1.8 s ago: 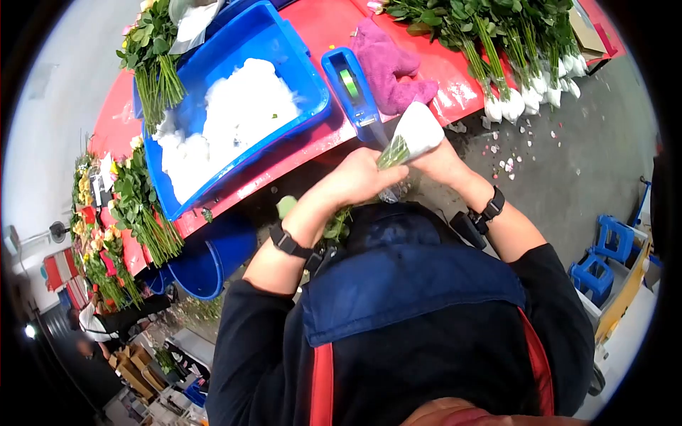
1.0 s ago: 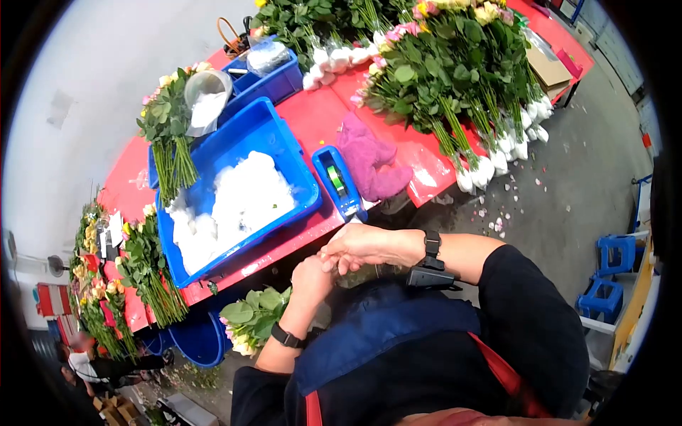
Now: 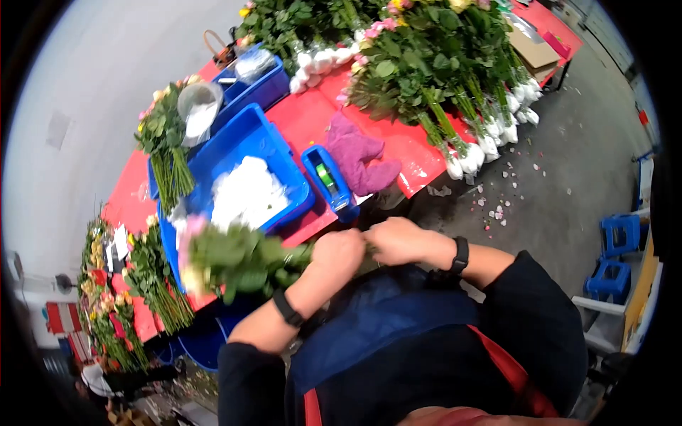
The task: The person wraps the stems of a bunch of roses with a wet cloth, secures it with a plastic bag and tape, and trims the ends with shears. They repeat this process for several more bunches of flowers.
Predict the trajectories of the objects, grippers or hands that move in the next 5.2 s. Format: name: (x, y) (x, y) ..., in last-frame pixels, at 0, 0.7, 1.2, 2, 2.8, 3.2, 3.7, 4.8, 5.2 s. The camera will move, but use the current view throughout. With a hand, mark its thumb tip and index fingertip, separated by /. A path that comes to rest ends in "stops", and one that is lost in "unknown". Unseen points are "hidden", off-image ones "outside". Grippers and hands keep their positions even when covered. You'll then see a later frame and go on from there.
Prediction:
bunch of pink and cream roses: (266, 259) (363, 127) hidden hidden hidden hidden hidden hidden hidden
bunch of cream roses: (165, 285) (165, 285) (158, 283) (130, 314) (209, 315) (210, 321) (209, 319) (213, 315) (204, 326)
white wet cloth: hidden hidden hidden hidden hidden hidden (194, 260) (185, 267) (169, 284)
left hand: (359, 247)/(352, 246) (251, 264)/(246, 259) (168, 295)/(164, 299) (133, 311)/(139, 303) (201, 279)/(201, 287) (194, 281)/(195, 288) (189, 280)/(188, 285) (192, 270)/(197, 272) (173, 288)/(182, 289)
right hand: (380, 254)/(374, 244) (411, 183)/(416, 170) (248, 200)/(239, 185) (171, 320)/(175, 313) (209, 226)/(211, 224) (199, 265)/(200, 261) (194, 254)/(197, 252) (181, 264)/(183, 259) (196, 263)/(199, 260)

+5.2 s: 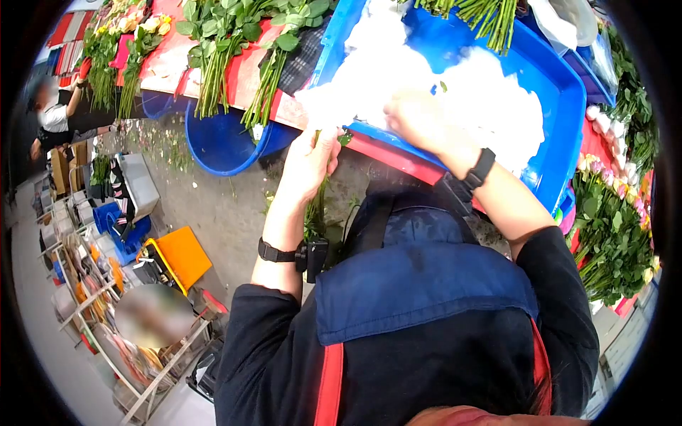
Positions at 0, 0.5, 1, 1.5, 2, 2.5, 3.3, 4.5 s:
bunch of cream roses: (317, 202) (322, 201) (360, 178) (355, 173) (365, 200) (388, 209) (406, 185) (374, 168)
white wet cloth: (325, 106) (337, 94) (386, 92) (358, 71) (415, 118) (427, 122) (461, 110) (410, 78)
left hand: (334, 126)/(343, 135) (349, 115)/(354, 124) (405, 115)/(399, 114) (380, 108)/(376, 108) (418, 146)/(414, 139) (436, 140)/(433, 165) (442, 96)/(453, 128) (406, 90)/(411, 98)
right hand: (395, 117)/(397, 113) (440, 95)/(436, 91) (415, 125)/(418, 124) (504, 109)/(495, 99) (473, 139)/(470, 121) (442, 130)/(442, 99) (458, 107)/(444, 86) (551, 36)/(556, 42)

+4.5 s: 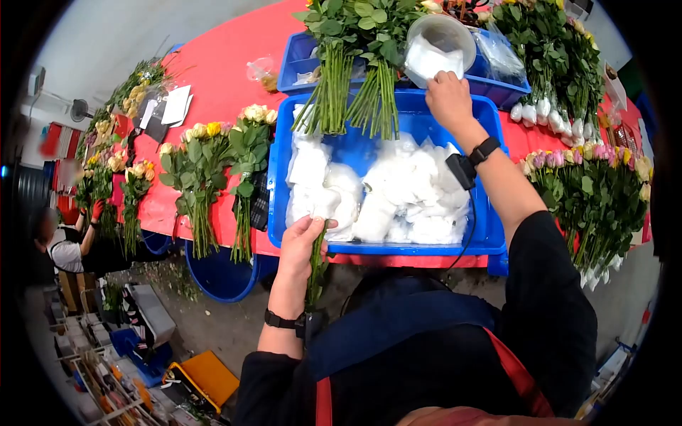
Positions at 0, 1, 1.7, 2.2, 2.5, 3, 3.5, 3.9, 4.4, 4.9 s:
bunch of cream roses: (317, 277) (268, 308) (282, 301) (342, 313) (415, 325) (445, 323) (488, 337) (473, 318) (474, 345) (476, 342)
white wet cloth: (322, 206) (311, 238) (301, 215) (391, 232) (463, 256) (509, 289) (541, 316) (523, 282) (521, 319) (530, 291)
small clear plastic bag: (439, 66) (312, 244) (300, 230) (384, 244) (454, 264) (505, 293) (537, 318) (519, 285) (517, 322) (526, 295)
left hand: (320, 216)/(329, 218) (318, 246)/(307, 239) (299, 262)/(298, 243) (373, 277)/(366, 253) (453, 287)/(443, 273) (486, 308)/(477, 303) (524, 334)/(512, 330) (508, 309)/(498, 304) (496, 331)/(489, 324) (505, 312)/(497, 306)
right hand: (428, 90)/(435, 92) (312, 274)/(309, 270) (295, 293)/(298, 286) (387, 261)/(387, 260) (435, 302)/(432, 300) (519, 276)/(516, 274) (529, 297)/(537, 284) (505, 310)/(504, 308) (524, 312)/(513, 303) (516, 321)/(509, 326)

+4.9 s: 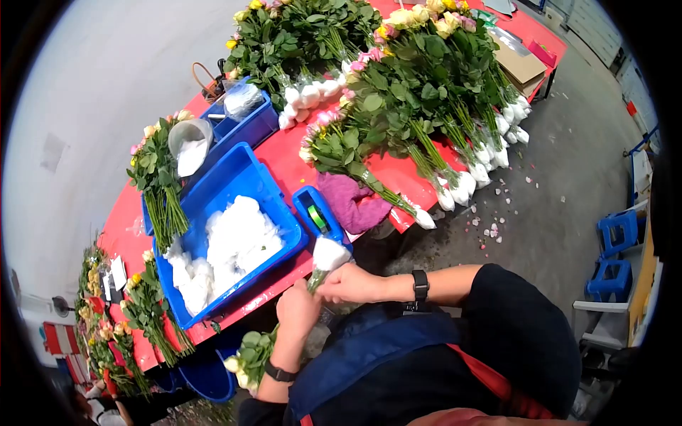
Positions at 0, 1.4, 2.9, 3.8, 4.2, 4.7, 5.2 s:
bunch of cream roses: (282, 330) (363, 154) hidden hidden hidden hidden hidden
bunch of pale roses: (163, 309) (163, 309) (163, 309) (147, 308) (136, 334) (187, 354) (204, 361)
white wet cloth: (330, 253) (408, 210) hidden hidden hidden hidden hidden
small clear plastic bag: (327, 260) (405, 204) hidden hidden hidden hidden hidden
left hand: (317, 288)/(305, 288) (257, 322)/(250, 309) (213, 334)/(213, 337) (154, 322)/(157, 321) (155, 343)/(156, 343) (206, 336)/(205, 340) (195, 328)/(197, 336)
right hand: (320, 291)/(327, 299) (391, 206)/(399, 198) (298, 68)/(304, 53) (189, 325)/(188, 312) (172, 345)/(177, 341) (197, 322)/(200, 317) (193, 306)/(195, 303)

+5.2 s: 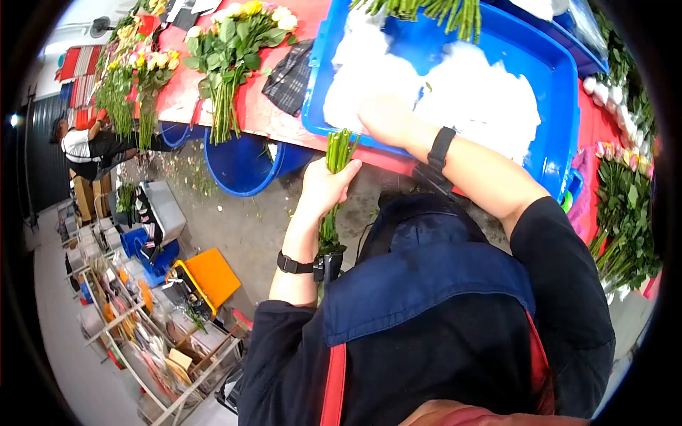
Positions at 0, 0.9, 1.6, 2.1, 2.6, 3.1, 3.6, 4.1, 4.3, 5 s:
bunch of pale roses: (329, 218) (346, 194) (377, 190) (404, 187) (391, 182) (396, 178) (377, 188) (331, 189) (331, 185) (371, 220)
white wet cloth: (362, 106) (387, 124) (410, 124) (441, 117) (422, 104) (419, 103) (417, 116) (371, 108) (366, 91) (450, 150)
small clear plastic bag: hidden hidden hidden hidden hidden outside (441, 118) (373, 128) (362, 117) (440, 162)
left hand: (358, 164)/(349, 176) (397, 149)/(393, 145) (397, 123)/(416, 139) (418, 127)/(432, 140) (413, 115)/(417, 124) (412, 117)/(418, 125) (416, 129)/(415, 138) (364, 112)/(367, 112) (347, 107)/(363, 112) (437, 193)/(436, 177)
right hand: (365, 121)/(369, 118) (415, 119)/(403, 104) (400, 133)/(394, 114) (424, 122)/(416, 116) (523, 22)/(526, 21) (532, 21)/(529, 19) (455, 114)/(453, 117) (373, 170)/(373, 163) (335, 182)/(336, 167) (438, 190)/(436, 184)

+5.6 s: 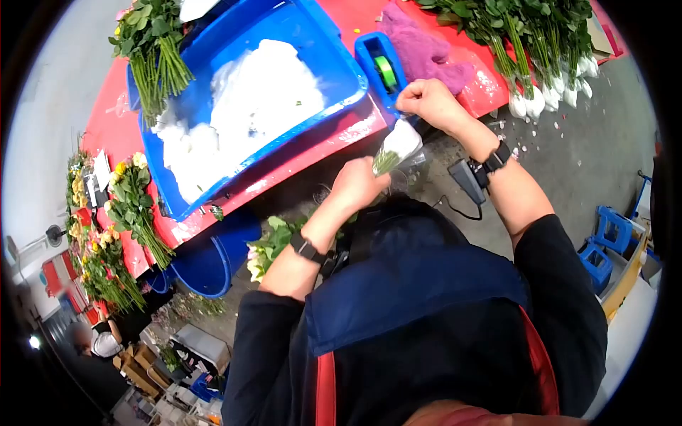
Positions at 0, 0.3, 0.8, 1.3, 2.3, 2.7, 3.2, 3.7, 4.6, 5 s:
bunch of pale roses: (320, 218) (360, 204) (348, 214) (320, 248) (372, 49) (434, 34) hidden hidden hidden hidden
bunch of cream, pink and yellow roses: (134, 213) (134, 213) (134, 213) (134, 213) (134, 213) (134, 213) (137, 222) (131, 223) (169, 291) (198, 269)
white wet cloth: (403, 140) (456, 130) (430, 125) hidden hidden (479, 104) hidden hidden hidden hidden
small clear plastic bag: (400, 148) (450, 136) (426, 131) (416, 177) (465, 113) (475, 99) hidden hidden hidden hidden
left hand: (385, 174)/(373, 174) (440, 176)/(427, 178) (418, 167)/(402, 161) (399, 197)/(380, 196) (481, 140)/(480, 126) (289, 179)/(280, 164) (150, 234)/(146, 243) (137, 239)/(138, 241) (176, 293)/(164, 293) (209, 243)/(209, 240)
right hand: (401, 109)/(404, 110) (439, 168)/(435, 155) (427, 147)/(419, 138) (397, 159)/(379, 162) (475, 143)/(476, 133) (467, 104)/(479, 97) (393, 80)/(402, 60) (172, 198)/(164, 190) (185, 270)/(183, 262) (187, 221)/(190, 211)

